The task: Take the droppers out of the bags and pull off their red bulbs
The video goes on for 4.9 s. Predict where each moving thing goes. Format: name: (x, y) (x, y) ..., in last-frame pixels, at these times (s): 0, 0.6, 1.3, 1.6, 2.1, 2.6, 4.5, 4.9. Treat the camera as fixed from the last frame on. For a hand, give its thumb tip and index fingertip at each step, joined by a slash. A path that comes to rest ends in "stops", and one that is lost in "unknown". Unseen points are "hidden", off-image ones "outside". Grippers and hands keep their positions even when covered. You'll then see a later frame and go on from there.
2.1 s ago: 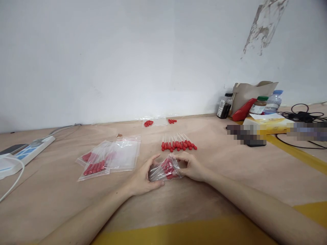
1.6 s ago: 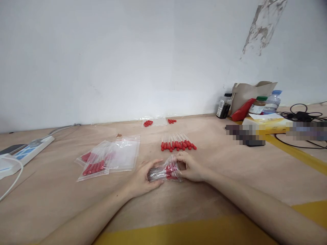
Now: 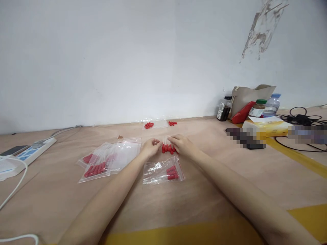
bunch of red-bulb droppers: (165, 144) (160, 147) (158, 148) (158, 147) (158, 147) (158, 147) hidden hidden
bunch of red-bulb droppers: (166, 171) (166, 171) (166, 171) (166, 171) (166, 171) (172, 174) (163, 146) (163, 147)
left hand: (164, 143)/(160, 144) (161, 146)/(158, 144) (158, 144)/(155, 145) (159, 163)/(161, 160) (162, 181)/(167, 167) (163, 186)/(170, 170) (157, 141)/(159, 140) (162, 183)/(169, 171)
right hand: (173, 142)/(167, 140) (168, 149)/(164, 146) (184, 162)/(182, 163) (181, 165)/(179, 168) (173, 173)/(172, 170) (177, 182)/(178, 174) (177, 150)/(176, 151) (183, 178)/(181, 173)

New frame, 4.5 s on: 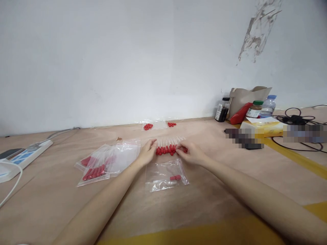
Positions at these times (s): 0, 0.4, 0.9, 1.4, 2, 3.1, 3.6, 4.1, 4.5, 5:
clear zip bag: (166, 176) (168, 175) (167, 174) (168, 175) (169, 175) (125, 157) (127, 161) stops
clear zip bag: (98, 169) (98, 169) (98, 169) (98, 169) (98, 169) (98, 169) (96, 170) (115, 147) (172, 178) (171, 178)
red-bulb dropper: (169, 179) (169, 179) (177, 173) (188, 133) (186, 147) hidden hidden hidden hidden hidden
left hand: (158, 143)/(159, 141) (163, 185)/(170, 173) (163, 183)/(169, 170) unknown
right hand: (178, 151)/(177, 152) (184, 179)/(182, 175) (185, 171)/(186, 170) (193, 136)/(194, 134) (179, 151)/(186, 159) (174, 164)/(178, 168) (173, 164)/(177, 168) (171, 167)/(174, 169) (174, 170)/(169, 167) (181, 173)/(181, 163)

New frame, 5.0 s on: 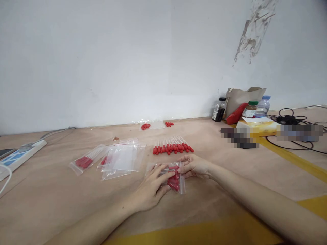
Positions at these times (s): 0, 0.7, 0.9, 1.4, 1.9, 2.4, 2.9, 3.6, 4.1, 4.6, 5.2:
left hand: (168, 186)/(175, 174) (180, 168)/(185, 168) (179, 168)/(180, 172) (176, 164)/(178, 167) (177, 164)/(179, 168) (179, 166)/(178, 170) (178, 164)/(178, 168) (181, 168)/(177, 172) (171, 158)/(178, 162) (160, 184)/(164, 169) (159, 180)/(162, 170)
right hand: (178, 172)/(178, 162) (176, 175)/(179, 163) (177, 175)/(180, 162) (179, 172)/(180, 164) (179, 171)/(179, 164) (179, 175)/(179, 164) (178, 170)/(179, 162) (178, 170)/(181, 160) (184, 168)/(180, 167) (178, 170)/(176, 169) (177, 176)/(177, 168)

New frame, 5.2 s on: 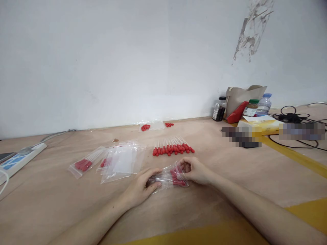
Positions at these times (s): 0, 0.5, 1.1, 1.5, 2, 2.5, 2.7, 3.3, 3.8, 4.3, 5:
bunch of red-bulb droppers: (171, 174) (172, 176) (178, 174) (180, 172) (183, 173) (189, 174) (190, 173) (206, 148) (170, 134) (157, 147) (155, 149)
left hand: (160, 182)/(163, 172) (159, 181)/(162, 173) (159, 181)/(163, 173) (157, 179)/(162, 173) (157, 179)/(162, 173) (157, 180)/(161, 173) (157, 180)/(161, 173) (153, 172)/(155, 165) (162, 154)/(162, 148) (160, 153)/(156, 147) (161, 157)/(158, 144)
right hand: (177, 178)/(178, 170) (177, 176)/(179, 173) (185, 179)/(184, 175) (187, 179)/(184, 166) (191, 182)/(185, 168) (198, 177)/(192, 172) (198, 179)/(193, 172) (210, 146)/(209, 144) (170, 135)/(168, 132) (160, 148)/(157, 147) (183, 158)/(182, 156)

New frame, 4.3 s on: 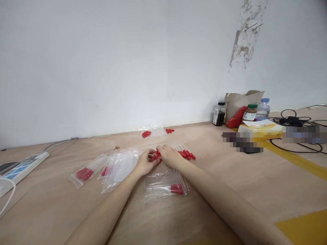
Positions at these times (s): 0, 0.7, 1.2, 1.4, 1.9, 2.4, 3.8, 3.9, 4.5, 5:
bunch of red-bulb droppers: (170, 189) (170, 189) (170, 189) (170, 189) (170, 189) (174, 187) (197, 163) (195, 150) (156, 156) (156, 156)
left hand: (160, 160)/(157, 154) (162, 164)/(159, 151) (161, 161)/(162, 153) (161, 163)/(159, 151) (166, 196)/(175, 191) (167, 189)/(173, 179) (161, 183)/(166, 174) (156, 171)/(158, 161) (159, 165)/(152, 148) (159, 164)/(156, 149)
right hand: (161, 155)/(158, 153) (184, 164)/(183, 162) (190, 171)/(189, 172) (188, 176)/(187, 177) (185, 182)/(178, 183) (184, 198)/(178, 186) (204, 154)/(201, 152) (203, 144)/(200, 141) (157, 154)/(156, 155) (170, 157)/(168, 158)

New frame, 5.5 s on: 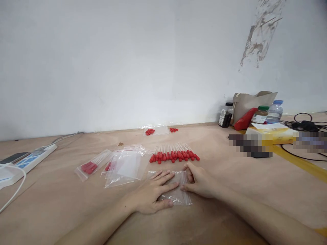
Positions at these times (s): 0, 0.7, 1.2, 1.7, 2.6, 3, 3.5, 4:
clear zip bag: (171, 189) (167, 210) (126, 169) stops
clear zip bag: (113, 164) (113, 164) (113, 164) (112, 164) (146, 180) (169, 191) (179, 187) (182, 185)
left hand: (172, 206)/(180, 184) (166, 180)/(164, 174) (113, 152)/(109, 152) (113, 161)/(105, 166) unknown
right hand: (184, 188)/(184, 174) (181, 180)/(177, 171) (183, 178)/(180, 172) (184, 179)/(180, 173) (181, 178)/(180, 172) (183, 176)/(180, 166) (184, 173)/(187, 171) (188, 169)/(189, 169)

